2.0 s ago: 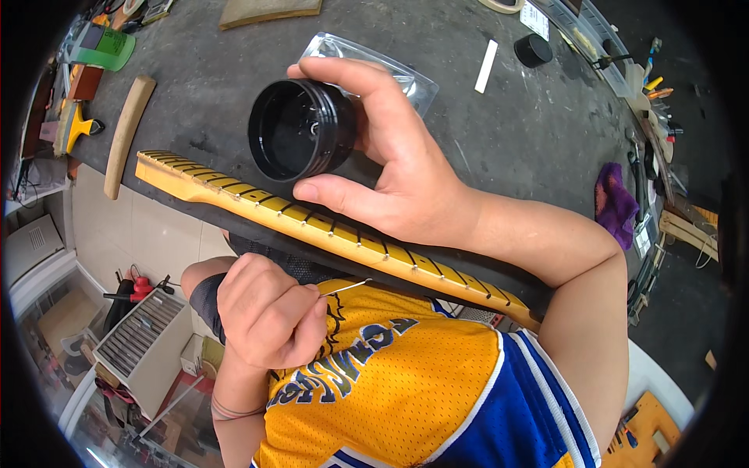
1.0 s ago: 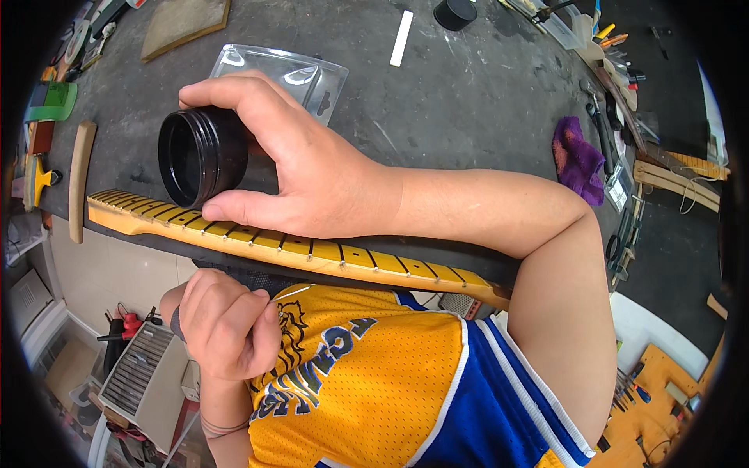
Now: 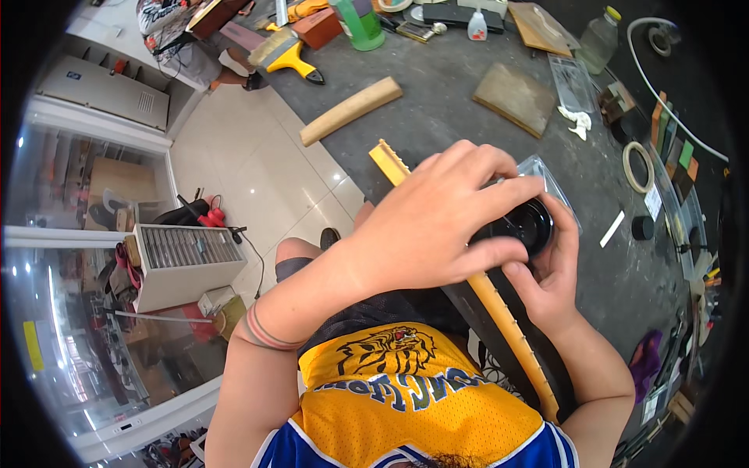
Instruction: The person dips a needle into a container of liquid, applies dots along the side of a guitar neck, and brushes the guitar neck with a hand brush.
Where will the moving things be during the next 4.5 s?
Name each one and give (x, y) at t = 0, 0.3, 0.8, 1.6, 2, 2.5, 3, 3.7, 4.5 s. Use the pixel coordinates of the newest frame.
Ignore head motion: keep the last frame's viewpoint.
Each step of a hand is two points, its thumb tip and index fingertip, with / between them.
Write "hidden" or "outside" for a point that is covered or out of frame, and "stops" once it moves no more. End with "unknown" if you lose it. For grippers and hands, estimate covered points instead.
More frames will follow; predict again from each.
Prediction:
round black jar: (523, 226) (536, 228) (443, 84) (435, 86) stops
thin metal needle: (462, 212) (453, 156) (438, 90) (427, 79) stops
yellow maple guitar neck: (482, 287) (482, 287) (482, 287) (483, 263) (475, 236) (496, 247) (499, 243) (496, 261) (477, 259)
yellow-handled hand brush: (288, 56) (288, 56) (288, 56) (288, 56) (288, 56) (288, 56) (294, 57) (255, 46) (532, 407)
left hand: (510, 242)/(532, 187) (521, 259)/(556, 167) (438, 99)/(446, 52) (414, 197)/(470, 164) (402, 167)/(456, 134) (395, 153)/(445, 88) (290, 44)/(282, 37) (243, 54)/(250, 38) (530, 410)/(540, 403)
right hand: (504, 265)/(542, 190) (507, 259)/(558, 185) (495, 283)/(514, 211) (490, 298)/(509, 276) (479, 270)/(499, 243) (528, 396)/(567, 351) (535, 394)/(562, 380) (547, 383)/(565, 373) (536, 375)/(557, 371)

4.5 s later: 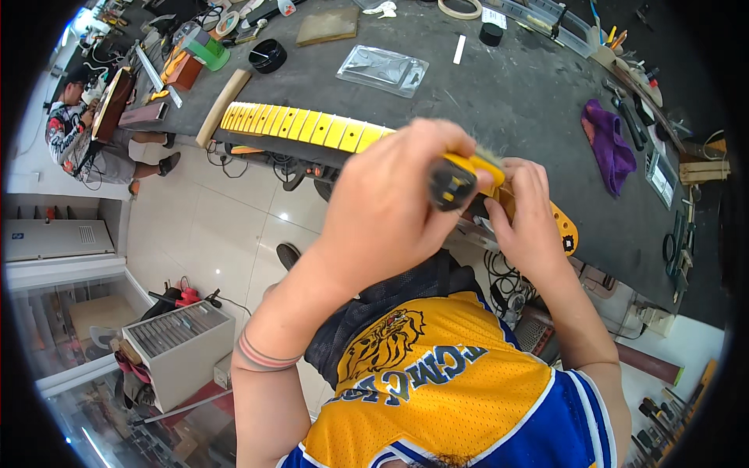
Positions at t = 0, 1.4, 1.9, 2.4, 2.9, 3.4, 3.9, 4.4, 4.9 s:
yellow maple guitar neck: (365, 139) (383, 139) (370, 134) (370, 130) (374, 130) (375, 137) (405, 145) (370, 141) (400, 149)
yellow-handled hand brush: (468, 173) (254, 170) (183, 105) (183, 143) (177, 109) (190, 139) (283, 126) (458, 177) (406, 277)
left hand: (464, 172)/(455, 147) (245, 154)/(236, 131) (174, 100)/(172, 96) (160, 120)/(164, 119) (152, 103)/(161, 102) (161, 107)/(168, 109) (276, 102)/(270, 85) (465, 181)/(447, 151) (447, 270)/(420, 230)
right hand: (497, 199)/(504, 172) (507, 201)/(508, 172) (510, 201)/(508, 171) (510, 200)/(510, 171) (510, 200)/(510, 171) (507, 201)/(507, 172) (503, 200)/(507, 173) (498, 203)/(503, 164) (497, 215)/(507, 152)

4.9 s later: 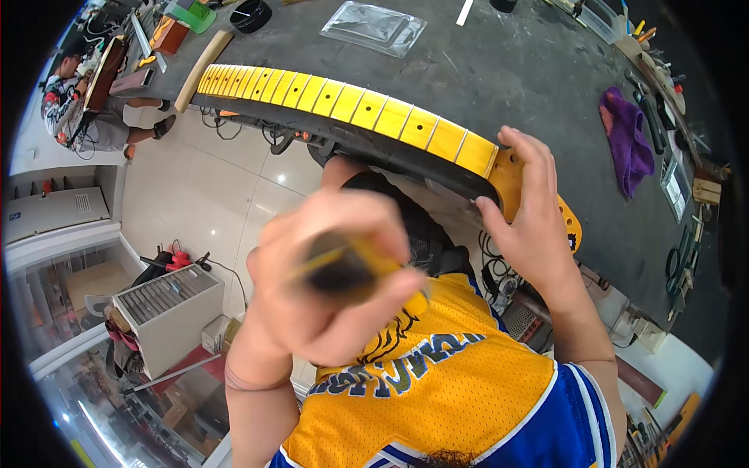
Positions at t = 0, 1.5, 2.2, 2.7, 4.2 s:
yellow maple guitar neck: (380, 115) (388, 97) (386, 94) (402, 95) (423, 108)
yellow-handled hand brush: (369, 269) (167, 96) (222, 77) (149, 88) (188, 66)
left hand: (413, 270)/(380, 219) (183, 110)/(170, 116) (236, 109)/(216, 108) (155, 97)/(144, 103) (215, 84)/(185, 65)
right hand: (490, 199)/(507, 127) (550, 217)/(538, 175) (553, 217)/(541, 170) (584, 232)/(574, 188) (580, 227)/(580, 162)

